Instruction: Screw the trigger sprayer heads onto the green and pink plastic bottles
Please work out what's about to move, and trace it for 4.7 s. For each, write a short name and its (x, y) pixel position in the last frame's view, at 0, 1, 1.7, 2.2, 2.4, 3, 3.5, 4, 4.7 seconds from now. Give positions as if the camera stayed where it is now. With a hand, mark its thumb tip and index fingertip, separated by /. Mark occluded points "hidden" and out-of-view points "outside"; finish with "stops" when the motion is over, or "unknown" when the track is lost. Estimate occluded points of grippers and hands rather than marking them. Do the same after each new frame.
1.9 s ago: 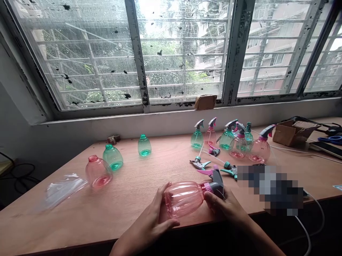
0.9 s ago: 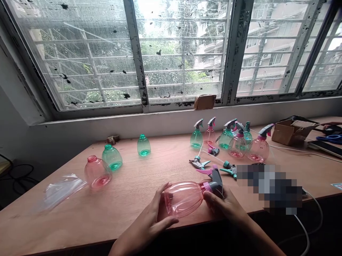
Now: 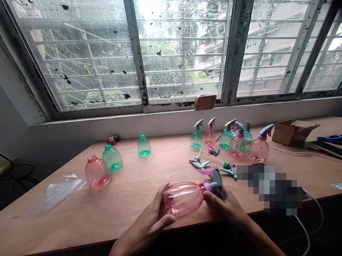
left hand: (175, 215)/(170, 183) (176, 221)/(169, 183) (175, 221)/(168, 181) (175, 217)/(167, 181) (176, 224)/(168, 182) (176, 223)/(169, 182) (175, 216)/(168, 182) (172, 210)/(169, 183) (175, 217)/(169, 183)
right hand: (204, 191)/(204, 195) (204, 192)/(208, 200) (204, 191)/(207, 199) (204, 190)/(204, 193) (205, 191)/(204, 192) (204, 192)/(207, 198) (204, 191)/(205, 195) (205, 191)/(203, 193) (204, 192)/(200, 188)

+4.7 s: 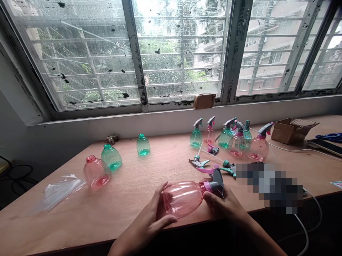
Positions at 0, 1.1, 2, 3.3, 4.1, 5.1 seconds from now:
left hand: (174, 216)/(168, 182) (170, 210)/(168, 183) (175, 219)/(169, 183) (175, 222)/(169, 183) (177, 224)/(170, 183) (171, 212)/(168, 183)
right hand: (203, 191)/(199, 187) (203, 192)/(202, 188) (204, 191)/(203, 188) (204, 192)/(203, 189) (204, 192)/(203, 190) (203, 193)/(206, 199)

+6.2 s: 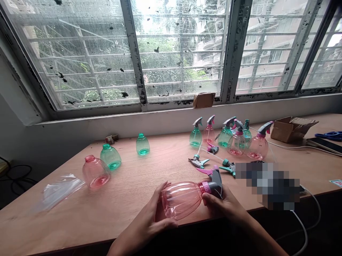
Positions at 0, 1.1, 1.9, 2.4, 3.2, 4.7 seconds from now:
left hand: (174, 222)/(168, 182) (172, 210)/(167, 181) (175, 222)/(166, 180) (172, 214)/(166, 181) (172, 212)/(168, 182) (173, 218)/(167, 182)
right hand: (202, 193)/(201, 188) (202, 195)/(206, 201) (202, 193)/(205, 201) (201, 193)/(205, 201) (202, 193)/(206, 203) (202, 196)/(204, 196)

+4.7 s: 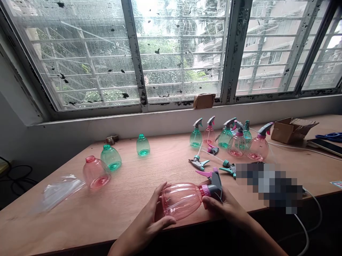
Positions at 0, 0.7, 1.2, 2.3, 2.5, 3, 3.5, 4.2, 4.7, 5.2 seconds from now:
pink spray bottle with grey and pink trigger head: (185, 200) (185, 201) (185, 203) (183, 199) (183, 198) (179, 195) (182, 195) (184, 201) (181, 194) (185, 206)
left hand: (173, 219)/(167, 183) (173, 219)/(168, 183) (169, 210)/(167, 183) (169, 208)/(166, 180) (170, 209)/(168, 184) (170, 209)/(165, 181) (175, 217)/(170, 184) (173, 217)/(170, 186) (175, 214)/(169, 182) (186, 236)/(186, 200)
right hand: (202, 197)/(204, 197) (201, 198)/(205, 199) (204, 197)/(206, 201) (204, 191)/(202, 195) (202, 192)/(206, 200) (201, 188)/(199, 193) (202, 188)/(199, 189) (201, 196)/(204, 197) (204, 194)/(199, 184) (199, 216)/(190, 189)

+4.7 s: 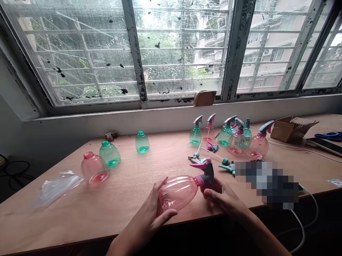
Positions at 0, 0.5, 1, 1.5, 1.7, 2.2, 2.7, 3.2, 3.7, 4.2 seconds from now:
pink spray bottle with grey and pink trigger head: (182, 191) (185, 204) (195, 169) (228, 147) stops
green plastic bottle: (142, 142) (142, 142) (142, 142) (142, 142) (142, 142) (142, 142) (147, 145) (152, 190) (156, 183) (154, 184)
grey and teal trigger sprayer head: (197, 160) (197, 160) (197, 160) (197, 160) (197, 160) (197, 160) (193, 166) (193, 178) (221, 178) (219, 182)
left hand: (175, 210)/(168, 179) (185, 232)/(185, 197) (179, 219)/(181, 201) (178, 220)/(181, 205) (177, 219)/(181, 204) (157, 153)/(154, 142) (151, 137)/(149, 135) (158, 196)/(144, 176) (151, 196)/(155, 175) (149, 195)/(153, 175)
right hand: (203, 191)/(198, 181) (198, 212)/(190, 186) (214, 174)/(220, 154) (228, 146)/(241, 139) (227, 148)/(239, 144) (221, 148)/(234, 141) (192, 180)/(192, 179) (195, 184)/(190, 174) (221, 178)/(218, 173) (219, 180)/(214, 178)

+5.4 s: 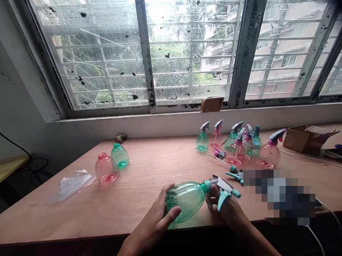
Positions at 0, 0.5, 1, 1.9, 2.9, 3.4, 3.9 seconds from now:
left hand: (178, 206)/(175, 185) (184, 220)/(178, 186) (181, 210)/(178, 185) (186, 224)/(177, 183) (174, 197)/(174, 181) (183, 215)/(176, 183) (184, 220)/(175, 182)
right hand: (212, 184)/(207, 189) (210, 189)/(208, 191) (209, 188)/(203, 188) (207, 186)/(212, 196) (207, 186)/(212, 197) (208, 186)/(210, 193) (207, 186)/(209, 191)

